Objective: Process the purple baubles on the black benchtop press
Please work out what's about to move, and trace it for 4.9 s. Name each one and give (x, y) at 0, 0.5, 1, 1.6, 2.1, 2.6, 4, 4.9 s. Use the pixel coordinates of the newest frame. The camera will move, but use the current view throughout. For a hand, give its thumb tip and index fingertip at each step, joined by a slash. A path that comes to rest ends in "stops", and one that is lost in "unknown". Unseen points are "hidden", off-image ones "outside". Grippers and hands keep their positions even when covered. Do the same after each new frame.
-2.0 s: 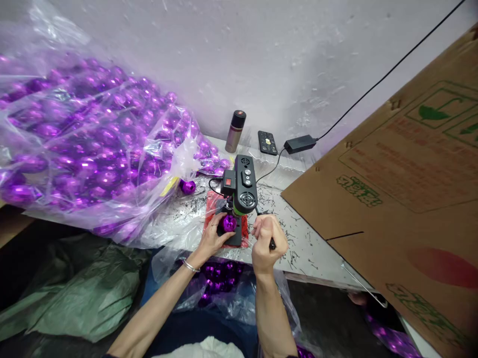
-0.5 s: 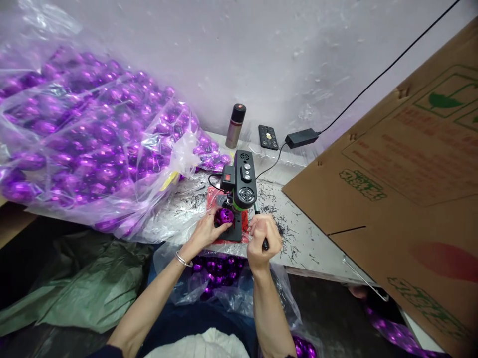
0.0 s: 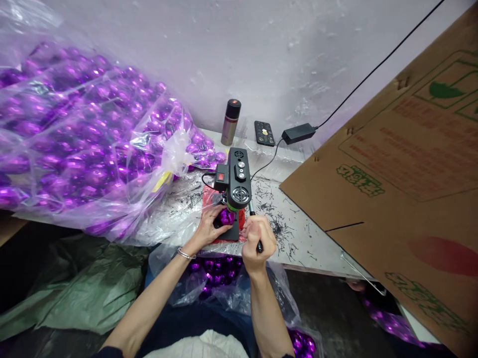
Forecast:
black press lever handle: (259, 246) (251, 250) (249, 250) (262, 242) (257, 247) (254, 248) (259, 244) (258, 245)
purple bauble: (227, 217) (227, 216) (226, 216) (220, 232) hidden hidden hidden hidden
purple bauble: hidden hidden hidden hidden (210, 169) (208, 174) (215, 216) (224, 212)
left hand: (231, 224)/(227, 206) (230, 226)/(226, 209) (231, 227)/(227, 208) (227, 244)/(219, 217) (211, 171)/(213, 162) (212, 169)/(210, 168) (222, 224)/(212, 207) (231, 222)/(222, 207)
right hand: (253, 224)/(243, 238) (249, 237)/(239, 244) (248, 239)/(238, 243) (257, 221)/(246, 235) (254, 227)/(243, 243) stops

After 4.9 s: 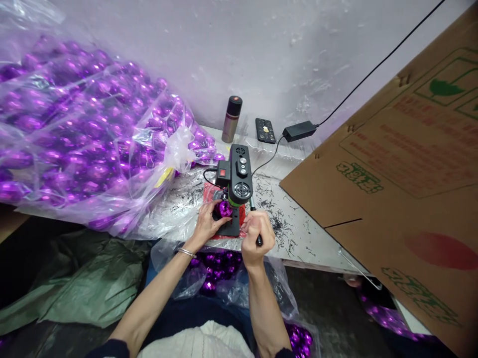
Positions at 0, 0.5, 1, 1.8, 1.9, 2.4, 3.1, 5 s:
black press lever handle: (258, 240) (259, 240) (259, 240) (252, 245) (251, 245) (251, 245) (266, 236) (226, 230)
left hand: (231, 218)/(222, 203) (222, 214)/(216, 199) (231, 220)/(226, 205) (230, 220)/(225, 204) (230, 220)/(226, 205) (230, 220)/(226, 205) (231, 221)/(224, 205) (182, 182)/(178, 186)
right hand: (254, 219)/(243, 232) (254, 219)/(243, 233) (253, 219)/(243, 233) (250, 231)/(239, 238) (250, 232)/(239, 239) (250, 234)/(239, 239) (260, 216)/(249, 232) (218, 209)/(217, 217)

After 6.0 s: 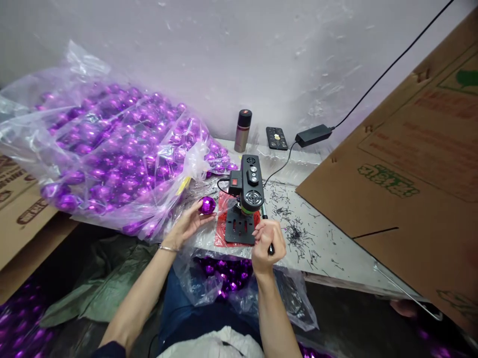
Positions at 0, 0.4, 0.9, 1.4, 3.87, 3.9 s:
purple bauble: (207, 206) (229, 217) (242, 220) (243, 222) hidden hidden
left hand: (205, 203)/(208, 202) (232, 220)/(226, 209) (246, 228)/(241, 212) (248, 230)/(241, 214) (224, 174)/(224, 176) (222, 175)/(223, 178)
right hand: (266, 228)/(254, 241) (267, 227)/(256, 241) (266, 229)/(255, 240) (265, 239)/(254, 247) (267, 229)/(256, 241) (268, 228)/(256, 240)

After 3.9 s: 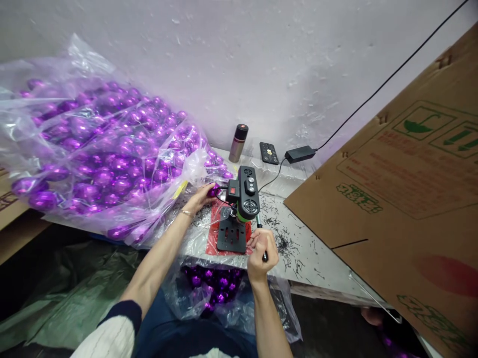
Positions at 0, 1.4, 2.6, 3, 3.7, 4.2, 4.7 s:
black press lever handle: (264, 256) (263, 257) (254, 259) (275, 247) (267, 255) stops
purple bauble: (214, 190) (235, 228) (236, 229) (232, 236) hidden hidden hidden
left hand: (217, 182)/(217, 186) (239, 237)/(233, 219) (239, 237)/(234, 220) (238, 250)/(233, 227) (175, 219)/(173, 204) (178, 203)/(171, 195) (204, 218)/(201, 204)
right hand: (262, 236)/(250, 247) (259, 238)/(249, 250) (254, 248)/(245, 254) (268, 227)/(257, 242) (264, 236)/(252, 247) stops

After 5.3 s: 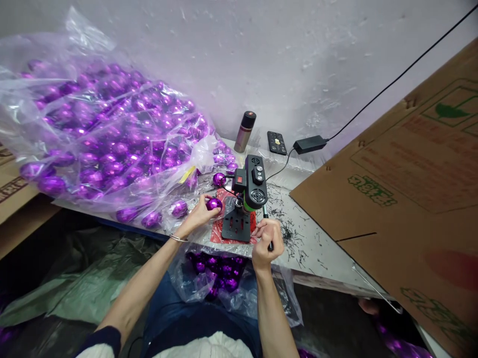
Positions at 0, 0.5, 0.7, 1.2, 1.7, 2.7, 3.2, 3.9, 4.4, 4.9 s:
black press lever handle: (270, 245) (282, 236) (279, 239) (278, 241) (266, 248) (267, 247) (274, 243) (272, 245) stops
purple bauble: (214, 206) (229, 212) (234, 215) (240, 217) (241, 216) (241, 218) (243, 229) hidden hidden hidden
purple bauble: (219, 180) (219, 180) (219, 180) (219, 180) (219, 180) (219, 180) (219, 180) (209, 199) (230, 214) (239, 216)
left hand: (218, 208)/(214, 198) (230, 215)/(224, 207) (238, 221)/(230, 210) (243, 226)/(238, 210) (244, 228)/(239, 211) (243, 226)/(239, 209) (220, 203)/(222, 195) (204, 193)/(207, 195) (234, 219)/(226, 208) (240, 225)/(235, 210)
right hand: (268, 227)/(255, 238) (278, 213)/(265, 231) (274, 217)/(262, 232) (272, 220)/(261, 233) (265, 232)/(254, 240) (268, 233)/(256, 242) (271, 223)/(258, 237) (269, 225)/(257, 237) (268, 226)/(256, 238) (266, 229)/(255, 237)

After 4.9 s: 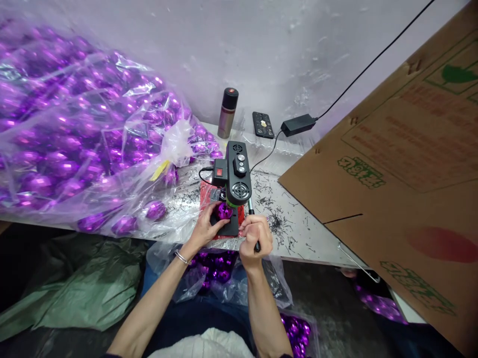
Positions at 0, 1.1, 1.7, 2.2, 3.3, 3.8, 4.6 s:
black press lever handle: (257, 246) (251, 246) (264, 239) (258, 243) stops
purple bauble: hidden hidden hidden (171, 174) (188, 175) (212, 205) (223, 212)
left hand: (227, 219)/(221, 203) (229, 220)/(223, 206) (227, 223)/(222, 209) (176, 185)/(181, 179) (193, 176)/(187, 170) (214, 209)/(212, 196) (227, 219)/(223, 202)
right hand: (251, 226)/(240, 236) (250, 234)/(238, 239) (260, 219)/(246, 232) (255, 221)/(241, 233) (254, 224)/(241, 237) (257, 219)/(243, 234) (253, 224)/(241, 236)

